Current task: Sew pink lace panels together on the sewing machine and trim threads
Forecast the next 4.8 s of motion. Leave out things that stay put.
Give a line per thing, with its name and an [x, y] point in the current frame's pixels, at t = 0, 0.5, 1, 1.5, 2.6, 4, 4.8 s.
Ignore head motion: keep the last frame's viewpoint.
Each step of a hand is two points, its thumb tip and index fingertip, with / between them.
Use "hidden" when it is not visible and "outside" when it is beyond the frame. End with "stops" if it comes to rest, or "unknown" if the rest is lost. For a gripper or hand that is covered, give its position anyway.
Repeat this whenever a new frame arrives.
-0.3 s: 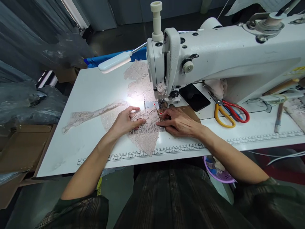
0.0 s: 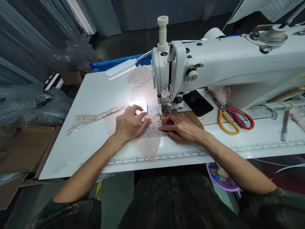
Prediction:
pink lace panel: [148, 134] [149, 135] [151, 129] [151, 129] [152, 122] [150, 113] [149, 113]
left hand: [149, 119]/[147, 115] [159, 125]/[161, 120] [160, 121]/[162, 114] [160, 121]/[163, 114] [162, 121]/[162, 114] [159, 132]/[157, 133] [157, 128]/[155, 131]
right hand: [168, 132]/[158, 131] [168, 131]/[159, 129] [169, 127]/[161, 124] [169, 127]/[161, 123] [168, 121]/[163, 116] [174, 118]/[167, 116] [164, 130]/[164, 130]

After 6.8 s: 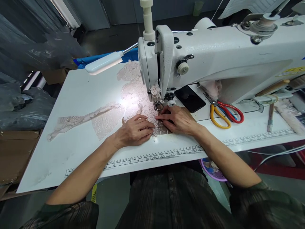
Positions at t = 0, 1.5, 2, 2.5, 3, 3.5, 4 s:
pink lace panel: [143, 109] [142, 109] [141, 106] [140, 104] [139, 101] [137, 99] [136, 96]
left hand: [152, 133]/[153, 134] [151, 136]/[154, 129] [151, 132]/[156, 123] [153, 129]/[155, 118] [154, 126]/[154, 115] [155, 125]/[152, 112] [155, 125]/[151, 111]
right hand: [163, 121]/[155, 119] [161, 120]/[155, 116] [161, 120]/[154, 116] [161, 118]/[155, 113] [162, 120]/[155, 116] [161, 118]/[156, 116] [166, 101]/[165, 111]

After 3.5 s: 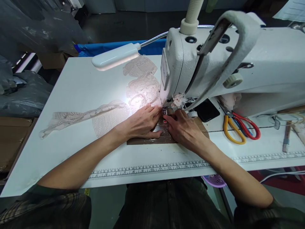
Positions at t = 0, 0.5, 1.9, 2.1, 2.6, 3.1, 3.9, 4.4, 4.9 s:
pink lace panel: [145, 99] [144, 96] [149, 85] [143, 89] stops
pink lace panel: [94, 116] [94, 116] [94, 116] [101, 117] [127, 128] [148, 132] [148, 132] [181, 194] [166, 131]
left hand: [163, 132]/[160, 116] [163, 132]/[159, 115] [146, 87]/[146, 78] [130, 109]/[127, 102] [146, 132]/[147, 132] [135, 131]/[134, 126] [147, 128]/[147, 119] [186, 228]/[196, 190] [146, 135]/[144, 121]
right hand: [170, 125]/[165, 121] [181, 108]/[176, 117] [174, 123]/[169, 113] [174, 125]/[170, 113] [174, 125]/[171, 114] [169, 127]/[170, 124] [172, 130]/[175, 129] outside/[181, 207] [181, 127]/[175, 119]

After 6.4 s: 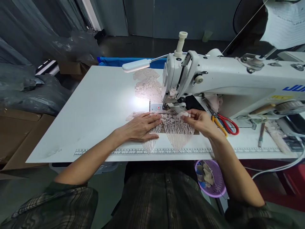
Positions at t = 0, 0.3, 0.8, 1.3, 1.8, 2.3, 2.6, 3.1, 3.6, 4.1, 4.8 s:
pink lace panel: [164, 126] [154, 128] [149, 128] [148, 126] [148, 125] [148, 126] [148, 126] [149, 124] [149, 124] [149, 126] [148, 129]
left hand: [158, 137]/[164, 123] [145, 110]/[152, 108] [149, 119]/[145, 107] [148, 118]/[144, 108] [150, 118]/[146, 109] [149, 119]/[143, 108] [148, 117]/[142, 106] [149, 117]/[142, 106] [150, 117]/[143, 106] [153, 115]/[152, 110] [159, 122]/[162, 119]
right hand: [180, 117]/[182, 118] [154, 114]/[153, 109] [166, 124]/[159, 117] [166, 119]/[160, 113] [166, 120]/[161, 113] [166, 123]/[159, 118] [166, 126]/[158, 124] [172, 118]/[164, 114] [166, 125]/[159, 122] stops

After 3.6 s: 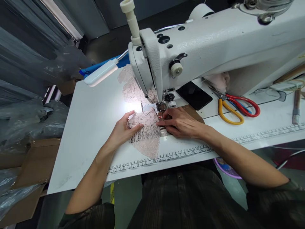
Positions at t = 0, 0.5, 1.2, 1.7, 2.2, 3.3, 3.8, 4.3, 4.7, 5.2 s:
pink lace panel: [145, 132] [146, 134] [146, 136] [149, 132] [148, 131] [149, 126] [148, 120] [146, 117] [143, 116] [143, 116]
left hand: [144, 124]/[136, 112] [146, 122]/[144, 115] [156, 126]/[160, 120] [157, 123]/[159, 113] [156, 122]/[159, 112] [157, 123]/[159, 117] [157, 118]/[158, 111] [145, 98]/[145, 96] [157, 134]/[158, 129] [154, 130]/[154, 134]
right hand: [165, 127]/[156, 126] [166, 128]/[156, 128] [166, 128]/[157, 126] [167, 126]/[159, 123] [166, 125]/[158, 124] [165, 121]/[159, 118] [165, 121]/[158, 117] [165, 121]/[158, 116] [171, 114]/[163, 111] [160, 138]/[158, 129]

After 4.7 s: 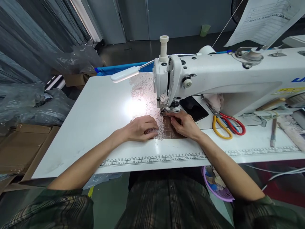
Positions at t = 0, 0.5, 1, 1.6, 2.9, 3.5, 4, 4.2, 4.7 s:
left hand: [158, 134]/[159, 131] [156, 130]/[155, 134] [156, 139]/[160, 128] [155, 130]/[159, 129] [158, 131]/[160, 132] [158, 126]/[161, 125] [159, 125]/[161, 124] [158, 125]/[161, 124] [160, 126]/[159, 128]
right hand: [173, 120]/[166, 116] [160, 139]/[159, 130] [162, 133]/[162, 138] [167, 134]/[159, 135] [169, 127]/[160, 127] [167, 124]/[161, 119] [174, 117]/[170, 120] [174, 117]/[169, 120] [172, 119]/[165, 117]

